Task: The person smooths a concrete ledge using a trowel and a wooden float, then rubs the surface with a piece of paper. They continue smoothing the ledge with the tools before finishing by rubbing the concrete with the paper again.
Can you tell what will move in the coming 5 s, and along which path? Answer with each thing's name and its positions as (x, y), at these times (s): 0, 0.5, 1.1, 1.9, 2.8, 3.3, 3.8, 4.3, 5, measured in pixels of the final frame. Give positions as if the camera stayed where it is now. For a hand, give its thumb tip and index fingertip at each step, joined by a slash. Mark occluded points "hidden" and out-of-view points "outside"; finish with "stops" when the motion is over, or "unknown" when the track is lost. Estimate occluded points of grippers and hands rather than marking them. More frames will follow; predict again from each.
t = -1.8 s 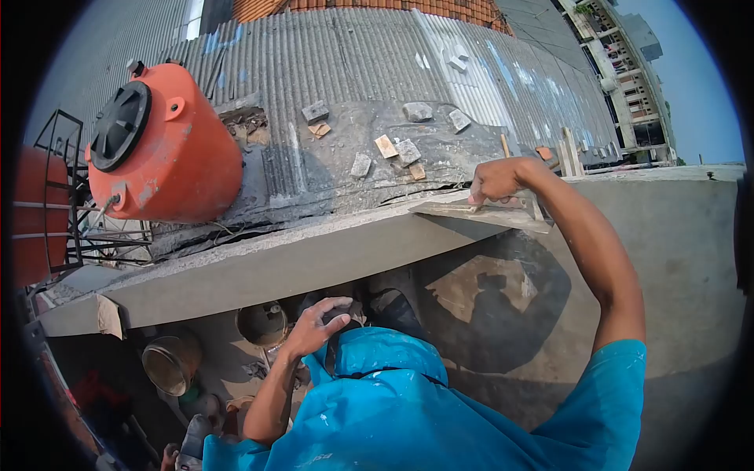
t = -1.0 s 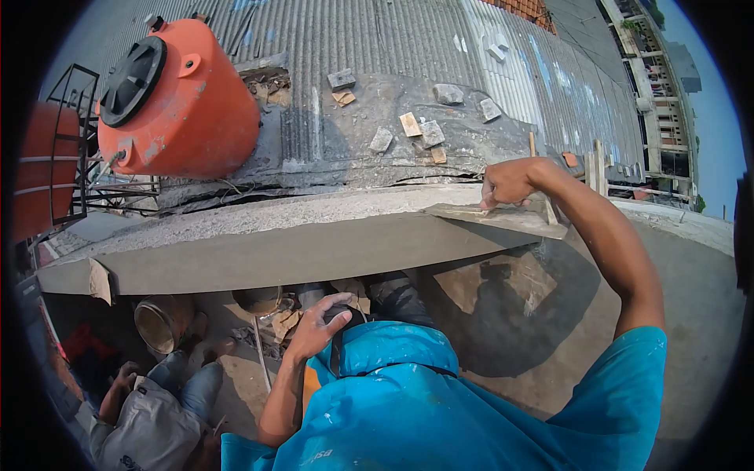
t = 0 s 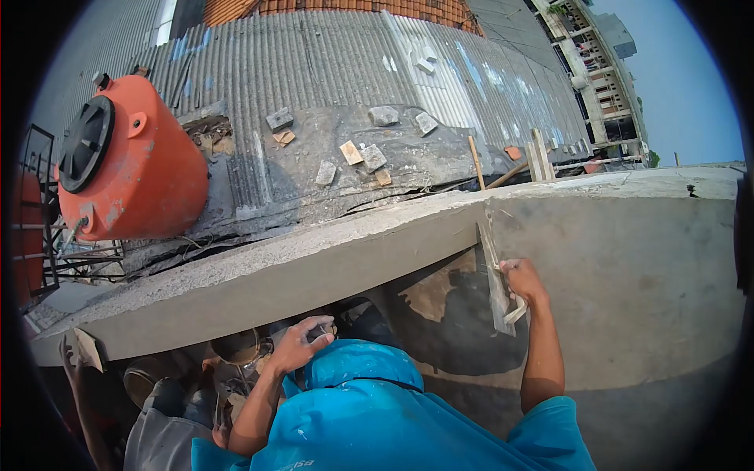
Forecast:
long rectangular plastering trowel: (497, 278) (436, 311) (420, 323) (414, 316) (396, 296) (385, 286) (380, 325) (409, 313) (406, 328)
left hand: (332, 337)/(329, 319) (348, 351)/(351, 330) (321, 352)/(322, 330) (313, 350)/(310, 330) (308, 348)/(307, 328) (285, 321)/(287, 304) (286, 333)/(288, 315) (287, 325)/(285, 306) (291, 332)/(291, 314)
right hand: (502, 263)/(502, 277) (435, 290)/(445, 301) (422, 312)/(433, 312) (421, 317)/(429, 307) (399, 303)/(409, 292) (388, 293)/(400, 284) (387, 333)/(397, 323) (412, 313)/(421, 305) (414, 328)/(423, 318)

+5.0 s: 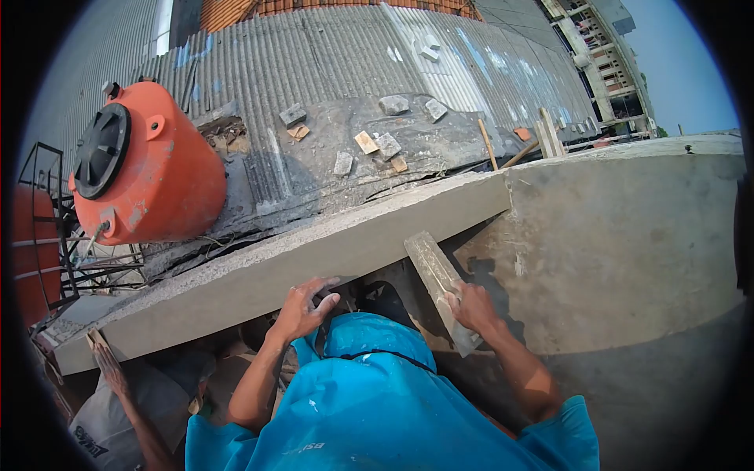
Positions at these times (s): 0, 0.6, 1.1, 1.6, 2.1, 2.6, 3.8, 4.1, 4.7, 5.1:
long rectangular plastering trowel: (443, 292) (448, 200) (484, 184) (501, 187) (518, 174) (518, 171) (519, 213) (508, 222) (497, 241) (491, 242)
left hand: (340, 298)/(337, 282) (329, 326)/(326, 304) (334, 319)/(328, 298) (355, 309)/(346, 289) (363, 312)/(353, 294) (368, 308)/(360, 290) (357, 315)/(350, 295) (348, 320)/(347, 297) stops
right hand: (451, 290)/(458, 282) (435, 191)/(450, 193) (474, 173)/(485, 172) (494, 177)/(504, 173) (511, 166)/(524, 167) (509, 161)/(525, 161) (522, 200)/(521, 210) (513, 214)/(516, 215) (496, 231)/(500, 236) (489, 234)/(493, 237)

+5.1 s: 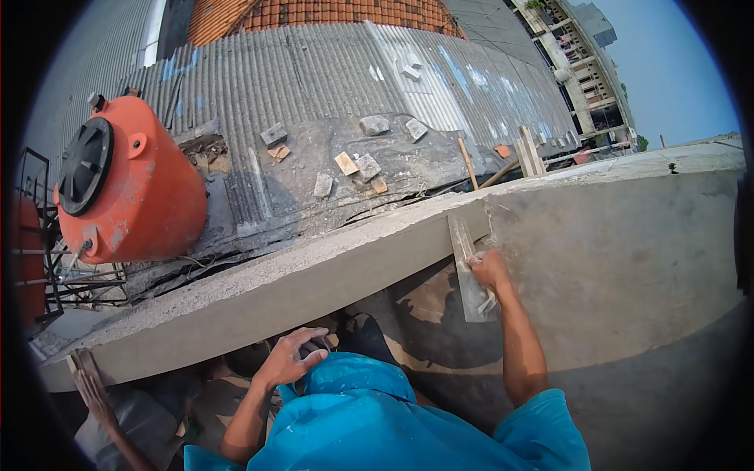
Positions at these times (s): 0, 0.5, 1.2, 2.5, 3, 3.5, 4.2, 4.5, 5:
long rectangular plastering trowel: (470, 270) (442, 283) (434, 291) (422, 304) (406, 294) (407, 320) (403, 308) (453, 280) (430, 226)
right hand: (467, 262)/(472, 264) (446, 281)/(452, 278) (433, 292)/(439, 287) (422, 304)/(429, 295) (411, 304)/(419, 295) (410, 323)/(418, 313) (405, 313)/(413, 304) (458, 278)/(460, 269) (420, 220)/(430, 220)

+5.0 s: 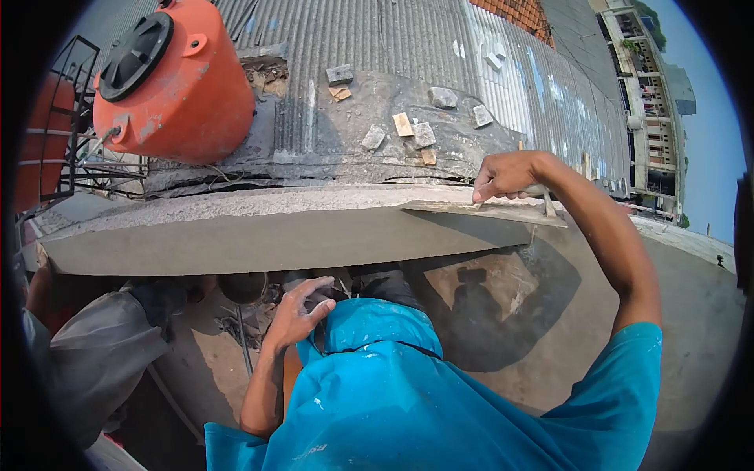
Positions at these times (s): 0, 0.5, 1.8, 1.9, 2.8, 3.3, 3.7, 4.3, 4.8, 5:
long rectangular plastering trowel: (483, 212) (522, 205) (533, 215) (515, 202) (542, 212) (510, 219) (424, 216) (475, 255) (453, 260) (408, 292)
left hand: (335, 305)/(330, 281) (368, 291)/(355, 272) (375, 293)/(366, 274) (379, 291)/(370, 271) (365, 302)/(357, 278) (340, 311)/(335, 288) (308, 325)/(302, 301) (304, 323)/(306, 295) (315, 327)/(320, 298) (308, 321)/(311, 292)
right hand: (477, 201)/(485, 206) (515, 194)/(528, 197) (525, 202)/(543, 207) (511, 188)/(530, 197) (537, 202)/(550, 205) (502, 207)/(520, 212) (412, 198)/(437, 206) (480, 256)/(489, 251) (454, 264)/(462, 258) (421, 293)/(428, 281)

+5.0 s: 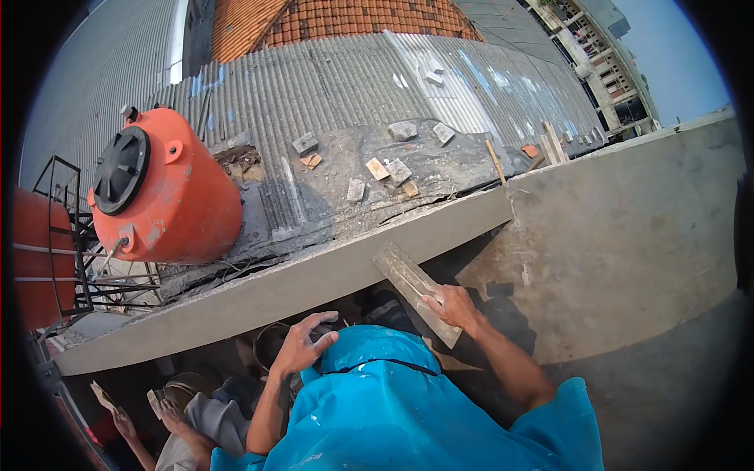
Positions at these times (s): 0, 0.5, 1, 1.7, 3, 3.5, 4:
long rectangular plastering trowel: (419, 296) (414, 278) (430, 267) (494, 272) (503, 239) (479, 255) (441, 280)
left hand: (339, 336)/(336, 315) (343, 336)/(339, 314) (351, 329)/(347, 310) (358, 315)/(352, 299) (383, 318)/(374, 299) (364, 322)/(359, 306) (340, 336)/(336, 317)
right hand: (430, 292)/(433, 282) (422, 291)/(427, 279) (436, 275)/(443, 265) (495, 269)/(501, 265) (502, 237)/(506, 234) (480, 254)/(483, 250) (444, 280)/(448, 271)

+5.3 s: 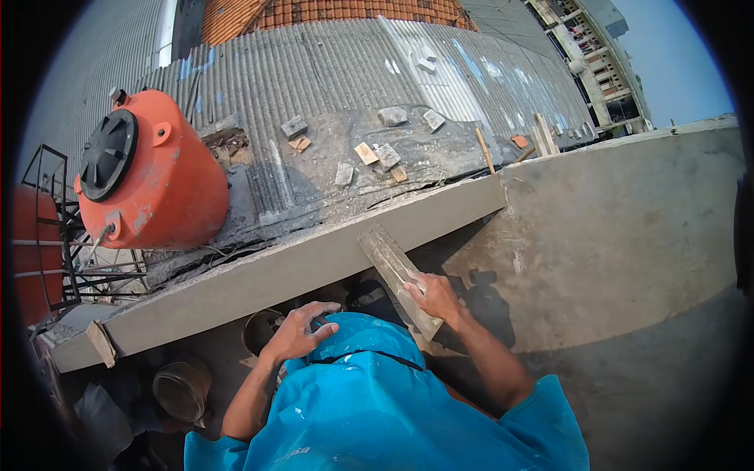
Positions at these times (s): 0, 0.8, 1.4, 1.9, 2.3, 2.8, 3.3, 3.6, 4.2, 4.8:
long rectangular plastering trowel: (402, 283) (467, 256) (472, 192) (452, 189) (460, 180) (482, 168) (445, 265) (439, 243) (418, 279) (412, 260)
left hand: (338, 328)/(337, 308) (339, 318)/(335, 300) (372, 325)/(369, 315) (378, 316)/(367, 309) (387, 308)/(376, 303) (386, 305)/(376, 295) (355, 308)/(352, 295) (356, 329)/(357, 314) (318, 331)/(318, 317) (338, 323)/(337, 308)
right hand: (411, 281)/(417, 270) (460, 259)/(468, 253) (468, 181)/(479, 188) (444, 182)/(454, 182) (450, 173)/(464, 171) (484, 162)/(485, 157) (451, 270)/(456, 262) (442, 242)/(449, 237) (423, 286)/(430, 277) (417, 278)/(425, 266)

